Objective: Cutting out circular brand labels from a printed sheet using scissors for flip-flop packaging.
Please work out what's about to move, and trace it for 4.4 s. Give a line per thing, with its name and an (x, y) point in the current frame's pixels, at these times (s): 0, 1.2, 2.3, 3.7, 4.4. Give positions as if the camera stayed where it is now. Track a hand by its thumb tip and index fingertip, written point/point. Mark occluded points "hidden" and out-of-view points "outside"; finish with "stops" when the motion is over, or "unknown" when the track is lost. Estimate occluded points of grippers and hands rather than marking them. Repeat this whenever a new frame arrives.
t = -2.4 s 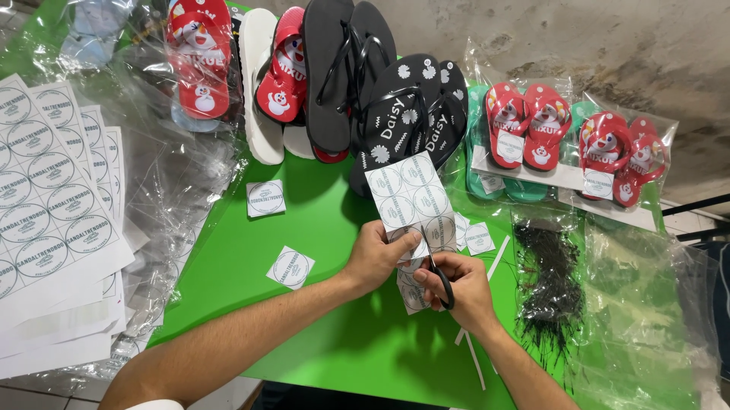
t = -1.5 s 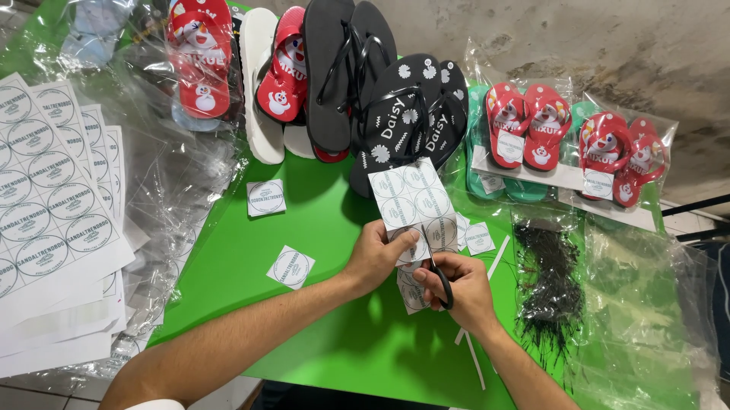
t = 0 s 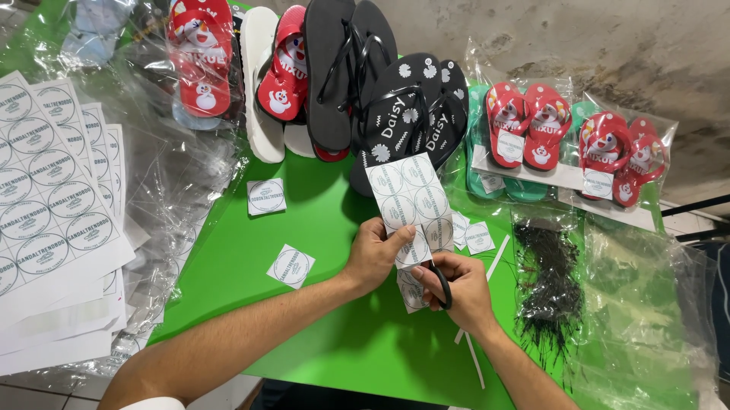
black-handled scissors: (433, 269) (433, 268) (454, 252) (477, 251) (477, 251)
small sheet of round printed labels: (408, 203) (404, 199) (399, 198) (385, 227) (384, 242)
left hand: (419, 224)/(417, 233) (405, 226)/(406, 235) (402, 224)/(418, 218) (433, 267)/(425, 257) (441, 276)/(435, 220)
right hand: (415, 271)/(418, 271) (411, 276)/(419, 272) (429, 255)/(440, 241) (452, 260)/(458, 244) (452, 260)/(462, 244)

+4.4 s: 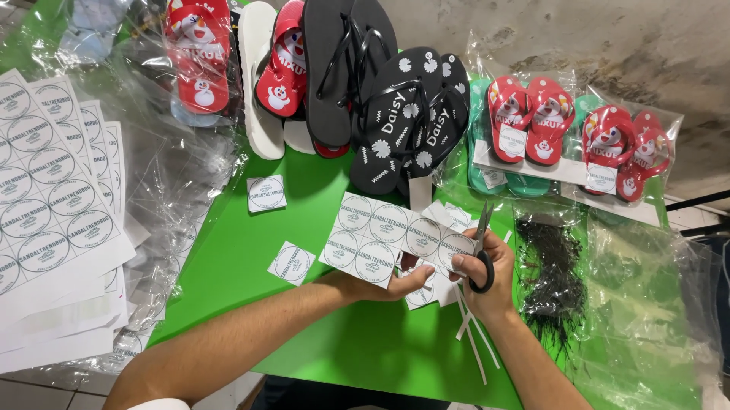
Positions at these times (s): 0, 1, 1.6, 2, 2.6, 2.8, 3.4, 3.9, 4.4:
black-handled scissors: (479, 247) (485, 234) (486, 234) (453, 263) (446, 265) stops
left hand: (442, 272)/(436, 216) (436, 260)/(439, 210) (434, 243)/(428, 199) (422, 229)/(407, 185) (417, 234)/(405, 196) stops
right hand: (453, 256)/(464, 240) (463, 239)/(466, 227) (464, 233)/(472, 227) (430, 271)/(436, 256) (429, 274)/(430, 265) stops

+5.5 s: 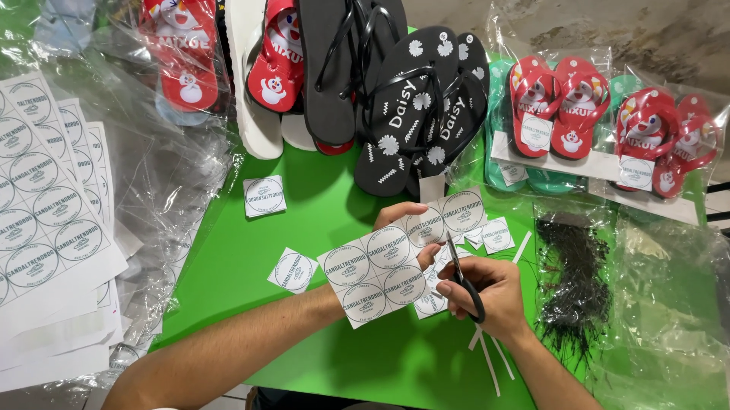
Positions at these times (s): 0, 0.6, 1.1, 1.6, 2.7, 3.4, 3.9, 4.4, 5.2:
left hand: (431, 246)/(419, 210) (431, 248)/(420, 211) (438, 249)/(423, 213) (438, 251)/(424, 215) (437, 252)/(428, 210) (440, 256)/(430, 215) (441, 259)/(432, 212) stops

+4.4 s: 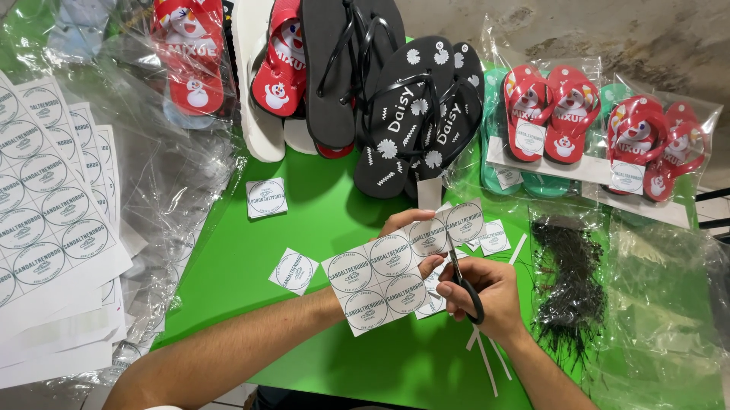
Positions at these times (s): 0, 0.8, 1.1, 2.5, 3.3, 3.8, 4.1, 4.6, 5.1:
right hand: (439, 284)/(442, 283) (440, 284)/(442, 283) (441, 284)/(443, 284) (440, 285)/(442, 281) (440, 286)/(442, 280) (442, 284)/(441, 278) (440, 287)/(443, 278) (439, 287)/(460, 276) (438, 287)/(451, 278)

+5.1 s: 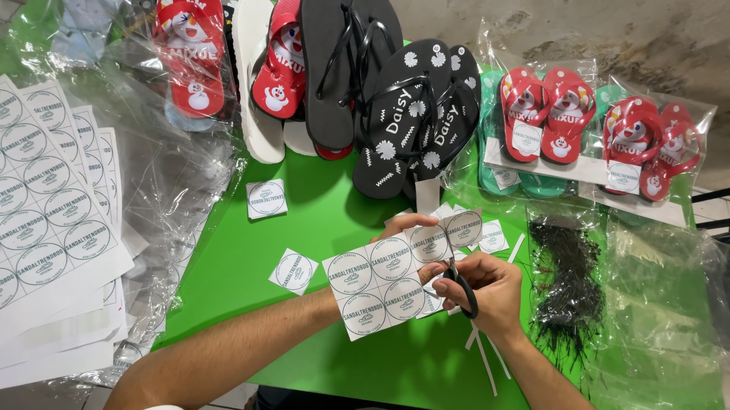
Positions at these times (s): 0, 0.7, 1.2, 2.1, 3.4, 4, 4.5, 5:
black-handled scissors: (454, 274) (458, 276) (459, 276) (460, 275) (460, 275) (460, 275) (461, 275) (467, 267)
left hand: (440, 268)/(431, 224) (439, 270)/(432, 223) (440, 271)/(435, 225) (440, 271)/(436, 227) (440, 273)/(436, 229) (438, 275)/(437, 232) (439, 277)/(436, 234) (446, 282)/(444, 240)
right hand: (437, 286)/(450, 277) (440, 285)/(457, 277) (441, 284)/(459, 278) (441, 284)/(459, 278) (442, 283)/(460, 277) (441, 281)/(459, 277) (442, 282)/(460, 276) (449, 271)/(461, 266)

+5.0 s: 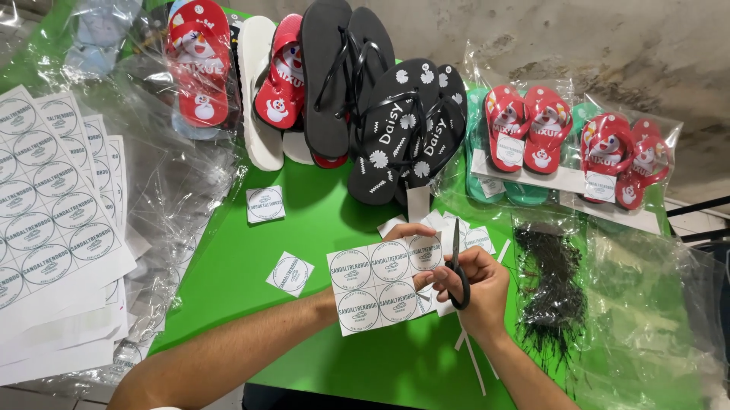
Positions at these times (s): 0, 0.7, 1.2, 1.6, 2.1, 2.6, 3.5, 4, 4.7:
black-handled scissors: (455, 266) (455, 247) (440, 242) (451, 243) (487, 238) (504, 236) (485, 250) (497, 246) (508, 241)
small sheet of round printed labels: (380, 281) (368, 268) (363, 268) (364, 267) (364, 266) (374, 270) (396, 257) (410, 240) (420, 232)
single cut square label: (454, 236) hidden hidden (442, 241) (442, 245) (447, 243) hidden hidden hidden
left hand: (433, 278)/(432, 239) (426, 249)/(420, 208) (430, 247)/(421, 205) (429, 244)/(419, 202) (426, 245)/(418, 204) (433, 263)/(430, 221) (452, 288)/(451, 223) (446, 286)/(451, 242) (404, 250)/(419, 249)
right hand: (438, 270)/(450, 266) (432, 246)/(462, 220) (422, 245)/(445, 215) (428, 245)/(455, 215) (469, 246)/(472, 218) (477, 229)/(500, 213) (453, 254)/(470, 236) (467, 246)/(485, 231) (479, 244)/(498, 229)

